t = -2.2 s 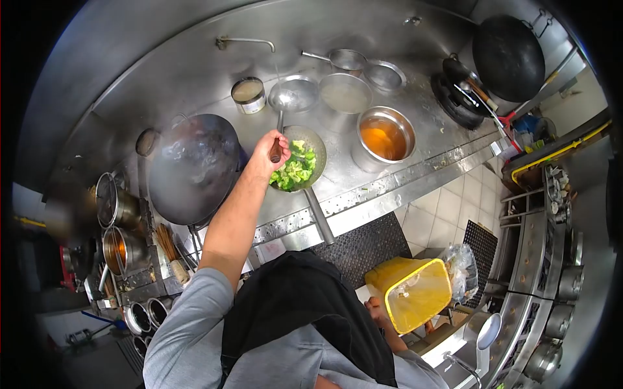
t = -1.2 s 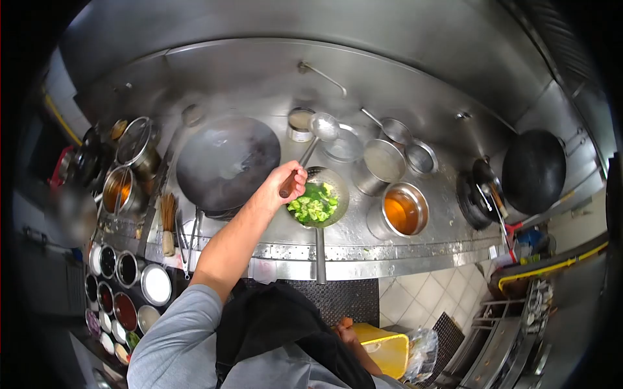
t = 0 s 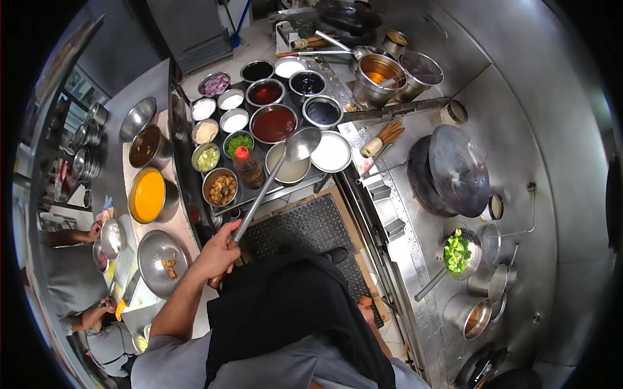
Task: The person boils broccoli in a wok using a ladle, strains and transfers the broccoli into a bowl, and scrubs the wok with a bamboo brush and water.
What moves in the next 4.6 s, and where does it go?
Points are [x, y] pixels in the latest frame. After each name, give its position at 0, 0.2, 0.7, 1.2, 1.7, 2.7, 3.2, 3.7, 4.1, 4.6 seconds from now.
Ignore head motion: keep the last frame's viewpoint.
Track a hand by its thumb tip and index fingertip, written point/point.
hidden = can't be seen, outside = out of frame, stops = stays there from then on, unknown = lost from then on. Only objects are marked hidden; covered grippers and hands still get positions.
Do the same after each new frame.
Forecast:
long steel ladle with wooden grip: [273, 178] [261, 181] [262, 186] [332, 170] [440, 167] [311, 158] [313, 159] [315, 155] [313, 160] [313, 143]
orange cloth: [365, 303] [369, 300] [365, 295] [404, 245] stops
left hand: [237, 253]/[240, 223] [230, 255]/[231, 228] [228, 251]/[234, 230] [281, 238]/[289, 216] [410, 201]/[412, 182] [261, 205]/[275, 177] [261, 207]/[276, 179] [265, 200]/[282, 172] [258, 206]/[275, 177] [267, 156]/[278, 146]
right hand: [355, 307]/[354, 303] [362, 300]/[359, 302] [361, 289]/[360, 288] [404, 240]/[412, 238] [402, 237]/[412, 238] [333, 168]/[328, 169] stops

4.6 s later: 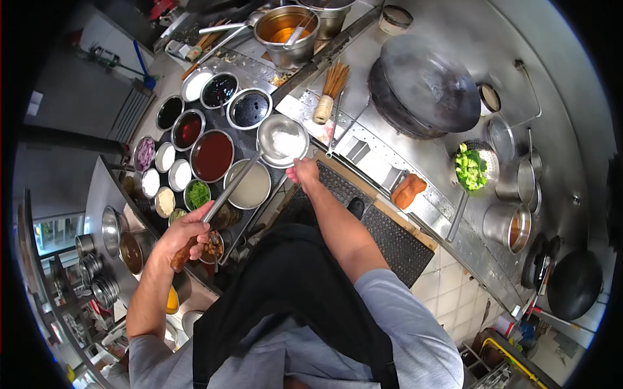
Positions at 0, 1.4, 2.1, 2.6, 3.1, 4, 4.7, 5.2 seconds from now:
long steel ladle with wooden grip: [241, 175] [428, 93] [417, 84] [421, 88] [404, 55] [403, 67] [414, 86] [412, 84]
large black wok with loop handles: [430, 84] [430, 84] [430, 84] [430, 84] [430, 84] [430, 84] [432, 89] [427, 106]
perforated steel strainer with handle: [475, 169] [497, 170] [499, 149] [496, 126] [498, 111] [489, 161] stops
green broccoli florets: [470, 168] [491, 168] [493, 146] [488, 128] [431, 87] [431, 87] [434, 77] [448, 66]
orange cloth: [408, 191] [408, 191] [408, 191] [408, 191] [408, 191] [407, 187] [419, 134] [407, 169]
left hand: [206, 228]/[213, 203] [394, 124]/[395, 105] [393, 113]/[393, 95] [391, 119]/[390, 103] [380, 88]/[381, 69] [360, 114]/[366, 90] [351, 108]/[371, 85] [352, 110]/[372, 89]
right hand: [294, 158]/[294, 161] [466, 223]/[465, 218] [464, 201]/[463, 196] [461, 173]/[464, 173] [461, 163]/[471, 165] [405, 186]/[413, 180] [426, 124]/[420, 123] [408, 162]/[401, 157]

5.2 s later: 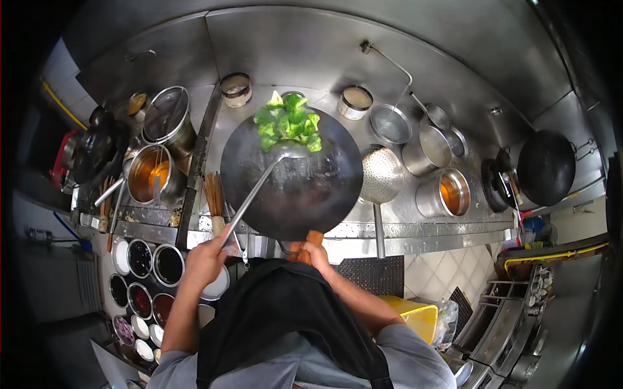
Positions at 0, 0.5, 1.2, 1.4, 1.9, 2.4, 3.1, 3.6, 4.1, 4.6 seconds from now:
long steel ladle with wooden grip: [256, 189] [263, 188] [251, 201] [249, 185] [258, 179] [257, 188] [250, 210] [259, 203] [257, 166] [257, 201]
large black wok with loop handles: [292, 174] [294, 174] [290, 151] [290, 144] [291, 145] [295, 175] [292, 161] [291, 163] [289, 145] [294, 156]
green broccoli florets: [288, 123] [296, 123] [295, 157] [295, 148] [295, 147] [294, 123] [304, 154] [305, 140] [300, 143] [302, 150]
orange cloth: [307, 247] [311, 248] [301, 209] [301, 202] [304, 203] [309, 249] [307, 226] [307, 232] [303, 203] [310, 213]
left hand: [225, 253]/[227, 226] [231, 254]/[233, 226] [211, 263]/[216, 233] [218, 241]/[220, 213] [223, 230]/[230, 204] [226, 253]/[228, 224] [211, 285]/[212, 251] [226, 272]/[226, 241] [239, 221]/[236, 197] [210, 265]/[213, 236]
right hand: [302, 244]/[295, 241] [308, 243]/[299, 236] [301, 199]/[293, 202] [300, 192]/[290, 195] [302, 192]/[293, 194] [305, 243]/[298, 241] [306, 216]/[296, 217] [306, 222]/[296, 223] [302, 192]/[292, 197] [309, 200]/[300, 203]

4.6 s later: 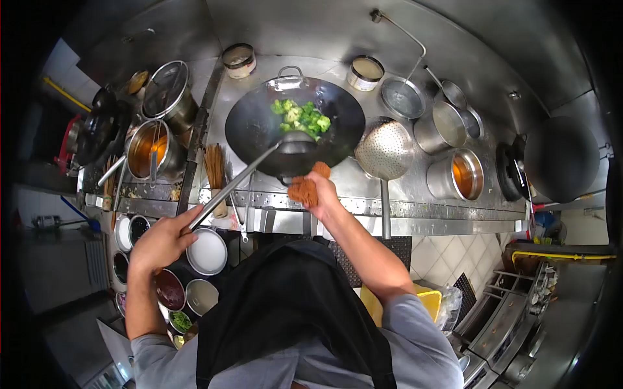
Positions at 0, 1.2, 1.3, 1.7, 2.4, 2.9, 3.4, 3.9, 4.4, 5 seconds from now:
long steel ladle with wooden grip: [245, 173] [235, 166] [226, 159] [278, 181] [288, 253] outside outside outside outside outside
large black wok with loop handles: [295, 126] [296, 135] [299, 135] [296, 143] [295, 177] [232, 345] outside outside outside outside
green broccoli florets: [302, 119] [304, 128] [303, 127] [314, 136] [301, 153] [202, 315] [216, 371] [219, 386] outside outside
orange cloth: [307, 187] [310, 204] [313, 204] [313, 216] [364, 245] [345, 329] outside outside outside outside
left hand: [194, 241]/[199, 210] [191, 248]/[191, 217] [188, 241]/[187, 211] [254, 222]/[262, 209] [292, 307]/[290, 278] outside outside outside outside outside
right hand: [307, 172]/[297, 175] [310, 190]/[301, 189] [312, 192]/[304, 190] [309, 208]/[305, 206] [359, 237]/[351, 229] [335, 335]/[317, 326] outside outside outside outside

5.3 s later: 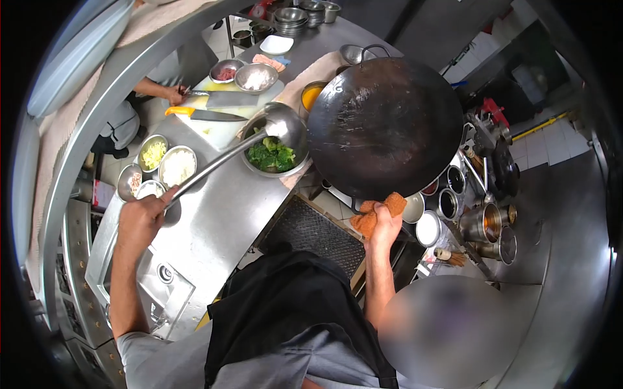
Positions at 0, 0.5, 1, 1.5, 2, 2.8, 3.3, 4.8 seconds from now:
long steel ladle with wooden grip: [232, 154] [440, 234] [482, 329] [432, 380] [444, 381] [481, 292] [470, 347] [488, 294]
large black wok with loop handles: [386, 127] [462, 269] [467, 332] [469, 345] [472, 339] [463, 314] [456, 311] [456, 311]
orange cloth: [376, 215] [432, 331] [440, 340] [448, 339] [450, 329] [451, 313] [388, 371] [422, 318]
left hand: [159, 212]/[174, 190] [364, 261]/[373, 252] [441, 330]/[451, 320] [423, 370]/[428, 369] [441, 373]/[440, 375] [479, 266]/[475, 268] [448, 334]/[457, 332] [480, 277]/[478, 276]
right hand: [378, 205]/[384, 197] [430, 326]/[428, 317] [441, 335]/[439, 331] [450, 334]/[443, 334] [427, 331]/[424, 328] [451, 314]/[448, 309] [383, 373]/[379, 368] [442, 285]/[440, 293]

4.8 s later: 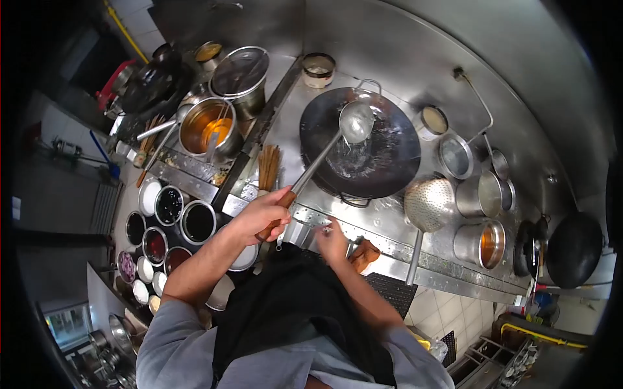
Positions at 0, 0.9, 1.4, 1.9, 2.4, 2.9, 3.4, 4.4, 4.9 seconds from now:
long steel ladle with wooden grip: [324, 156] [341, 164] [338, 172] [337, 163] [336, 161] [346, 178] [340, 169] [344, 177] [316, 159]
bamboo wok brush: [268, 170] [401, 169] [382, 150] [384, 142] [391, 127] [378, 143] [377, 152] [396, 128] [385, 139]
left hand: [287, 216]/[290, 188] [313, 216]/[315, 195] [317, 211]/[319, 197] [318, 207]/[319, 189] [312, 214]/[314, 194] [309, 219]/[321, 217] [314, 216]/[321, 202] [313, 218]/[322, 210] [246, 177]/[243, 174]
right hand: [314, 231]/[328, 219] [416, 209]/[426, 187] [396, 155]/[401, 145] [391, 161]/[396, 146] [402, 153]/[413, 140] [389, 161]/[393, 147] [397, 167]/[398, 150] [406, 154]/[413, 139] [401, 159]/[406, 143]

